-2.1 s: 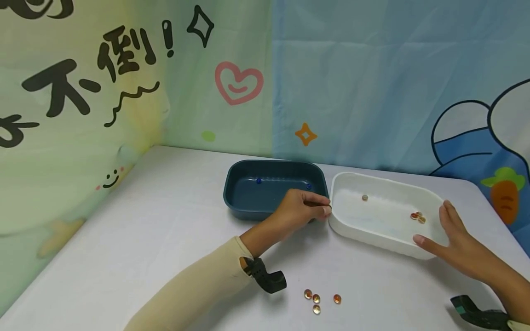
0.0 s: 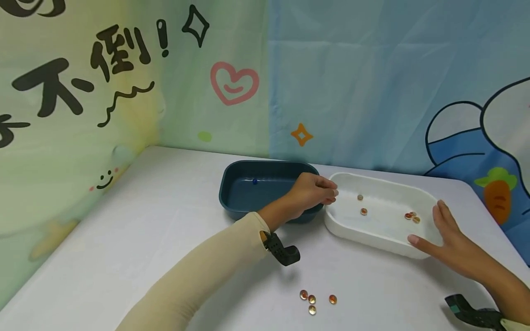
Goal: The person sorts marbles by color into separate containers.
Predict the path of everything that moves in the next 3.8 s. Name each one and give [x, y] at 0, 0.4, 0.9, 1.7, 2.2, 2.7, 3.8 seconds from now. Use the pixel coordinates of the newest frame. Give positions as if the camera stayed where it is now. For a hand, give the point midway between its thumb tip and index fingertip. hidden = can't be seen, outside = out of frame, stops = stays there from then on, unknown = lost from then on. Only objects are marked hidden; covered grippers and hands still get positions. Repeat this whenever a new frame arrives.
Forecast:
left hand: [342, 190] [346, 202] [326, 225] [307, 271] [309, 284] [311, 293] [309, 274]

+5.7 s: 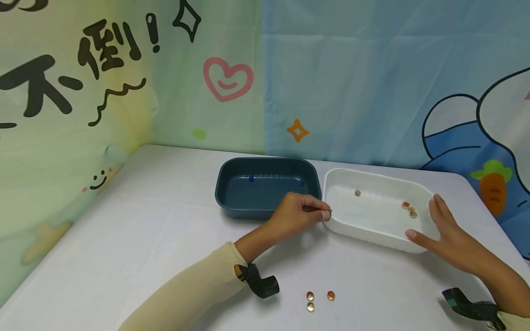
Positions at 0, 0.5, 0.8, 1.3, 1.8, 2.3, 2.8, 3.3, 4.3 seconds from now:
amber glass marble: [330, 212] [339, 202] [340, 200] [341, 197] [342, 194] [368, 197] stops
left hand: [334, 213] [344, 202] [346, 195] [347, 192] [346, 189] [348, 198] [351, 214] [343, 234] [314, 276]

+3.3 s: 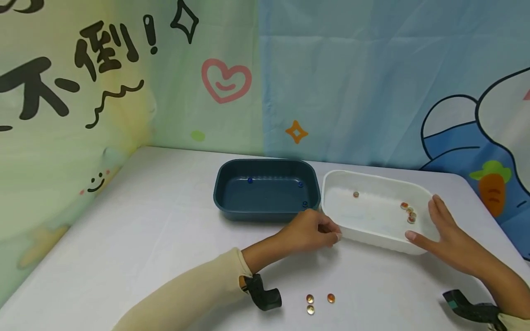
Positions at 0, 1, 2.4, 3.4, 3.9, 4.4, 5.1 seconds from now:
amber glass marble: [310, 299] [310, 299] [313, 295] [314, 278] [314, 269] [321, 258] [331, 224]
left hand: [342, 235] [313, 279] [317, 291] [316, 269] [319, 267] [326, 256] [335, 222]

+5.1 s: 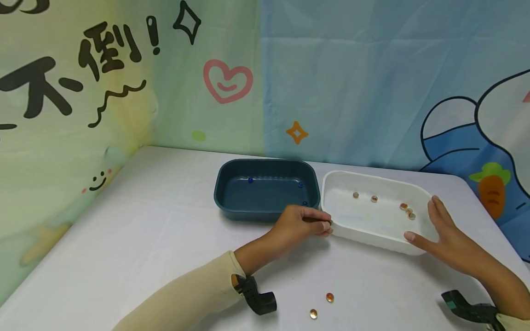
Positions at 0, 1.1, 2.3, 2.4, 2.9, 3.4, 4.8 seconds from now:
amber glass marble: [330, 222] hidden [403, 211] stops
left hand: [335, 222] [339, 185] [334, 214] [334, 222] [334, 268] [325, 298] outside

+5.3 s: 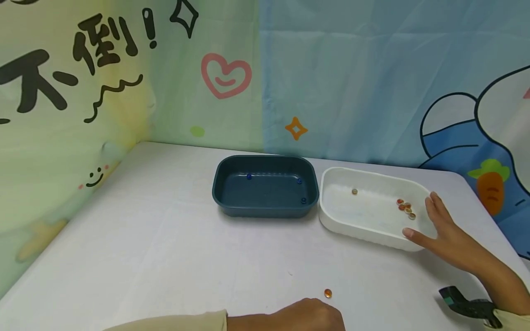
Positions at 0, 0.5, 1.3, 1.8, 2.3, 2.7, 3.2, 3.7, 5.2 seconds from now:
amber glass marble: hidden hidden [320, 255] [310, 230] [320, 217] [330, 203] hidden hidden hidden
left hand: outside [343, 313] [326, 252] [315, 228] [325, 213] [334, 201] [339, 192] [338, 184] [343, 236]

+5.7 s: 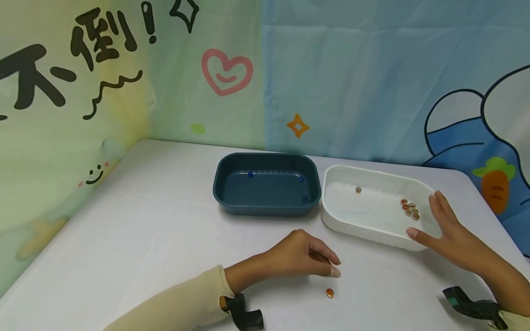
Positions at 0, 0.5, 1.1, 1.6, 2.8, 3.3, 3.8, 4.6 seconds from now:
left hand: [342, 266] [339, 284] [340, 292] [335, 287] [340, 240] [343, 205] [344, 186] [339, 172]

